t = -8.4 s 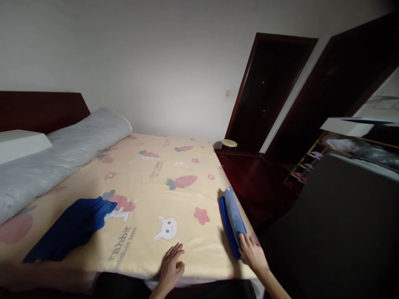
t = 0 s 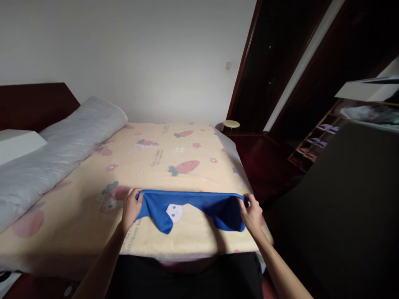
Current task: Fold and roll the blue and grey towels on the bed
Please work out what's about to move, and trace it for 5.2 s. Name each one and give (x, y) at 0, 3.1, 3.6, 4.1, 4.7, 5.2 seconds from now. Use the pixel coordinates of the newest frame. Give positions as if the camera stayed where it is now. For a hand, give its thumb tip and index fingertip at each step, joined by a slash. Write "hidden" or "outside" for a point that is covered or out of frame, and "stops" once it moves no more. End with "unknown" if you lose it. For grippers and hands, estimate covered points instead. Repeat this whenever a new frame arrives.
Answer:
blue towel: (192, 203) (183, 212) (183, 213) stops
left hand: (142, 193)/(143, 192) (106, 243)/(108, 244) (105, 244)/(105, 247) unknown
right hand: (239, 197)/(241, 199) (253, 236)/(248, 237) (253, 238)/(248, 238) (254, 231)/(251, 233) (186, 221)/(182, 209) (233, 222)/(238, 214)

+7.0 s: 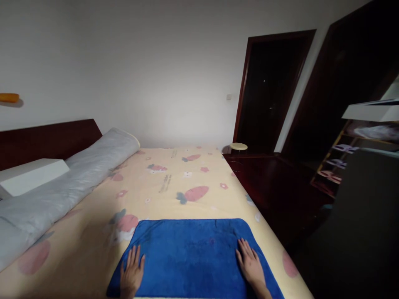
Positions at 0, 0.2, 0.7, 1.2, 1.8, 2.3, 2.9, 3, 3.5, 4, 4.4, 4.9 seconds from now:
left hand: (144, 256)/(141, 245) (143, 255)/(142, 242) (177, 242)/(179, 231) (158, 239)/(158, 227) (153, 231)/(151, 222) (146, 226)/(142, 221) (179, 231)/(179, 221) (166, 229)/(165, 220) (144, 231)/(140, 223) (175, 237)/(175, 224) (189, 246)/(189, 232) (173, 248)/(172, 235)
right hand: (234, 251)/(233, 240) (228, 250)/(228, 238) (204, 242)/(205, 231) (214, 239)/(214, 228) (224, 232)/(226, 223) (234, 233)/(237, 223) (206, 232)/(207, 222) (219, 230)/(221, 221) (239, 231)/(242, 222) (210, 237)/(212, 224) (199, 250)/(200, 236) (229, 253)/(232, 240)

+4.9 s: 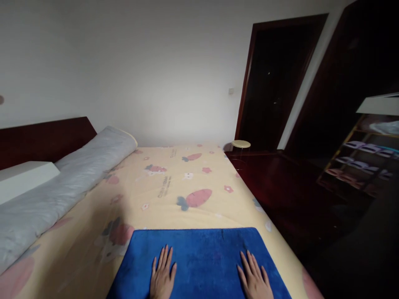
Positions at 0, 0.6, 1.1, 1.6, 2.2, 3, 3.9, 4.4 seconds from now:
left hand: (173, 264)/(172, 248) (153, 270)/(150, 253) (187, 283)/(187, 263) (139, 281)/(132, 265) outside/(98, 285) (190, 288)/(193, 268) (188, 290)/(192, 267) (188, 294)/(193, 269)
right hand: (238, 270)/(240, 253) (243, 275)/(244, 256) (202, 284)/(201, 266) (253, 288)/(253, 269) (263, 292)/(261, 276) (196, 290)/(193, 270) (197, 295)/(194, 270) (198, 298)/(195, 270)

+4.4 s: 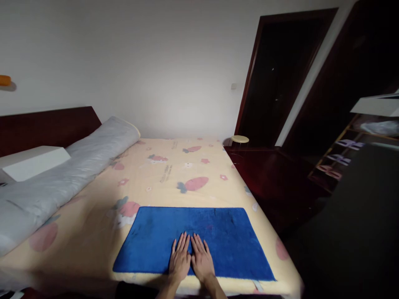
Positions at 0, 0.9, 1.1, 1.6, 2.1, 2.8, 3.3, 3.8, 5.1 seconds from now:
left hand: (184, 254)/(189, 236) (181, 255)/(188, 236) (180, 256)/(187, 236) (179, 257)/(186, 236) (187, 255)/(193, 238) (180, 256)/(187, 238) (149, 251)/(154, 237) (139, 247)/(143, 234) (182, 244)/(187, 228)
right hand: (193, 255)/(191, 237) (200, 256)/(196, 238) (201, 256)/(197, 238) (200, 256)/(197, 238) (197, 255)/(192, 239) (201, 255)/(196, 240) (237, 253)/(235, 241) (247, 253)/(247, 242) (198, 248)/(192, 230)

